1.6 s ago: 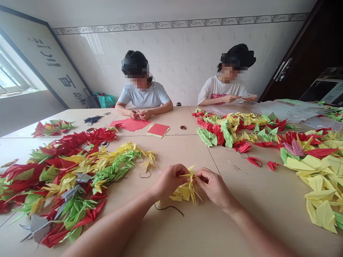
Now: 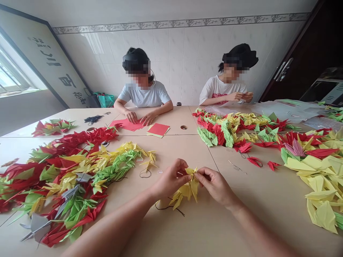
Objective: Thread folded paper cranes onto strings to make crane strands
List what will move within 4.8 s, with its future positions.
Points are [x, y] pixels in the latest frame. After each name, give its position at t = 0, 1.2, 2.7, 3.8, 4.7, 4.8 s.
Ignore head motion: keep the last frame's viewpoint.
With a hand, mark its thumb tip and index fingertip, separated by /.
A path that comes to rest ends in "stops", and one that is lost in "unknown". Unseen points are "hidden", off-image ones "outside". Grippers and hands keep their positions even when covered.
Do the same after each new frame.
strand of yellow paper cranes: [187, 187] [187, 180] [188, 184] [184, 180] [186, 183] [187, 183]
left hand: [193, 176]/[187, 171] [186, 174]/[185, 172] [187, 177]/[187, 177] [188, 170]/[183, 169] [190, 176]/[186, 171] [191, 176]/[186, 172]
right hand: [195, 174]/[195, 180] [194, 176]/[195, 172] [196, 176]/[194, 179] [192, 182]/[193, 182] [195, 177]/[193, 180] [196, 176]/[193, 179]

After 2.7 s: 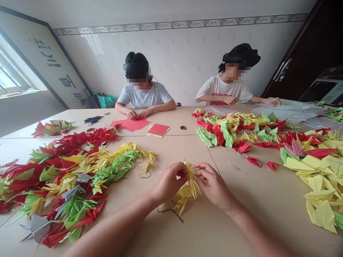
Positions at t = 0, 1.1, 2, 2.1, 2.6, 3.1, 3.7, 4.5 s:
strand of yellow paper cranes: [188, 184] [184, 180] [186, 183] [186, 183] [187, 185] [188, 185] [185, 178] [187, 175]
left hand: [187, 177]/[187, 177] [188, 170]/[182, 169] [190, 176]/[186, 172] [190, 176]/[186, 172] [191, 180]/[187, 176] [190, 178]/[185, 176] [184, 166]/[178, 167] [197, 185]/[192, 176]
right hand: [196, 176]/[194, 179] [191, 182]/[192, 182] [195, 177]/[193, 180] [196, 176]/[192, 179] [194, 179]/[195, 185] [194, 178]/[195, 183] [192, 180]/[189, 173] [195, 174]/[193, 177]

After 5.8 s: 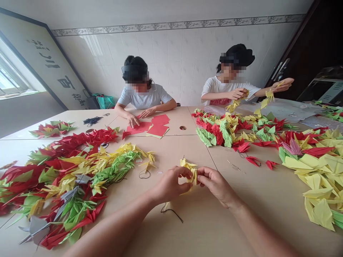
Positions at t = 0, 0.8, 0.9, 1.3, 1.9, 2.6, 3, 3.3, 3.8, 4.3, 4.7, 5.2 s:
strand of yellow paper cranes: [190, 174] [191, 177] [191, 177] [189, 178] [187, 178] [189, 180] [189, 181] [190, 182] [190, 179] [184, 179] [185, 178] [190, 179]
left hand: [190, 185]/[193, 179] [186, 179]/[191, 177] [184, 178]/[191, 177] [186, 177]/[188, 178] [188, 175]/[188, 175] [194, 178]/[191, 177] [194, 182]/[187, 179] [195, 181]/[187, 179] [193, 181]/[188, 170] [187, 170]/[181, 167] [189, 172]/[185, 168] [191, 176]/[189, 168]
right hand: [197, 176]/[193, 177] [196, 181]/[193, 182] [196, 181]/[192, 182] [191, 181]/[188, 176] [190, 186]/[188, 178] [193, 178]/[191, 181] [193, 179]/[197, 185] [192, 179]/[195, 185] [195, 171]/[197, 177] [192, 184]/[189, 174] [195, 176]/[191, 178] [196, 173]/[197, 179]

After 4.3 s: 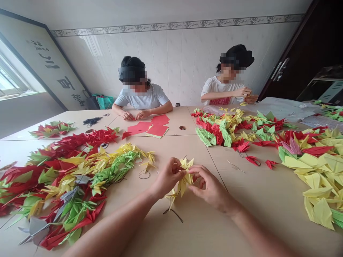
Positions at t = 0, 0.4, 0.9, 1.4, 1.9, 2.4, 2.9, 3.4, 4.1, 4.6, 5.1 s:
strand of yellow paper cranes: [184, 178] [185, 178] [190, 179] [194, 181] [193, 182] [189, 180] [189, 181] [189, 182] [191, 178] [187, 174] [188, 173]
left hand: [187, 170]/[181, 167] [189, 172]/[185, 168] [191, 175]/[188, 168] [194, 182]/[191, 167] [194, 185]/[192, 164] [191, 174]/[189, 164] [193, 176]/[189, 170] [193, 178]/[185, 174] [192, 184]/[191, 167] [187, 173]/[184, 163] [188, 183]/[187, 173]
right hand: [192, 184]/[189, 174] [194, 176]/[191, 178] [195, 173]/[196, 179] [197, 174]/[202, 181] [199, 172]/[204, 180] [196, 171]/[202, 178] [192, 175]/[194, 181] [192, 177]/[196, 184] [198, 169]/[197, 175] [193, 181]/[190, 164] [193, 184]/[187, 171]

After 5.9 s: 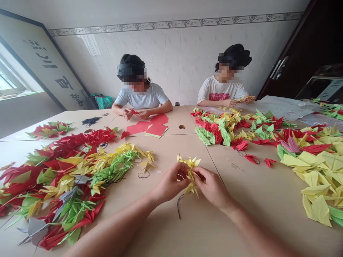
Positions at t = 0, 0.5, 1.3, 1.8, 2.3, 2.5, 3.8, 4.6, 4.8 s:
left hand: [191, 180]/[190, 173] [193, 182]/[190, 172] [191, 178]/[186, 171] [191, 178]/[186, 171] [192, 177]/[187, 171] [192, 178]/[188, 172] [189, 171]/[185, 173] [192, 180]/[187, 183] [192, 178]/[187, 182]
right hand: [192, 175]/[188, 174] [192, 173]/[191, 177] [191, 178]/[194, 184] [192, 177]/[195, 184] [191, 175]/[194, 181] [192, 175]/[194, 182] [192, 174]/[190, 171] [191, 180]/[195, 185] [191, 181]/[196, 185]

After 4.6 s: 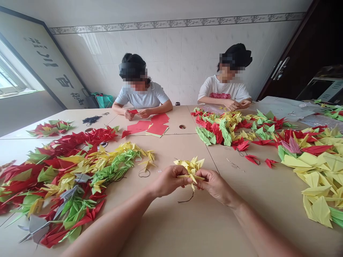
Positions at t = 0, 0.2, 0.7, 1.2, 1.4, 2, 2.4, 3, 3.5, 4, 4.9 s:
left hand: [193, 179]/[188, 182] [193, 178]/[188, 182] [193, 177]/[192, 176] [194, 182]/[190, 181] [193, 181]/[190, 180] [194, 186]/[192, 180] [193, 182]/[190, 181] [193, 180]/[189, 181] [192, 175]/[188, 176] [192, 177]/[190, 176] [193, 181]/[189, 180]
right hand: [192, 180]/[196, 185] [192, 180]/[197, 184] [194, 175]/[194, 182] [194, 178]/[193, 183] [194, 178]/[193, 183] [192, 178]/[192, 185] [191, 179]/[192, 185] [192, 179]/[194, 184] [192, 179]/[190, 179] [192, 180]/[194, 184] [192, 179]/[195, 186]

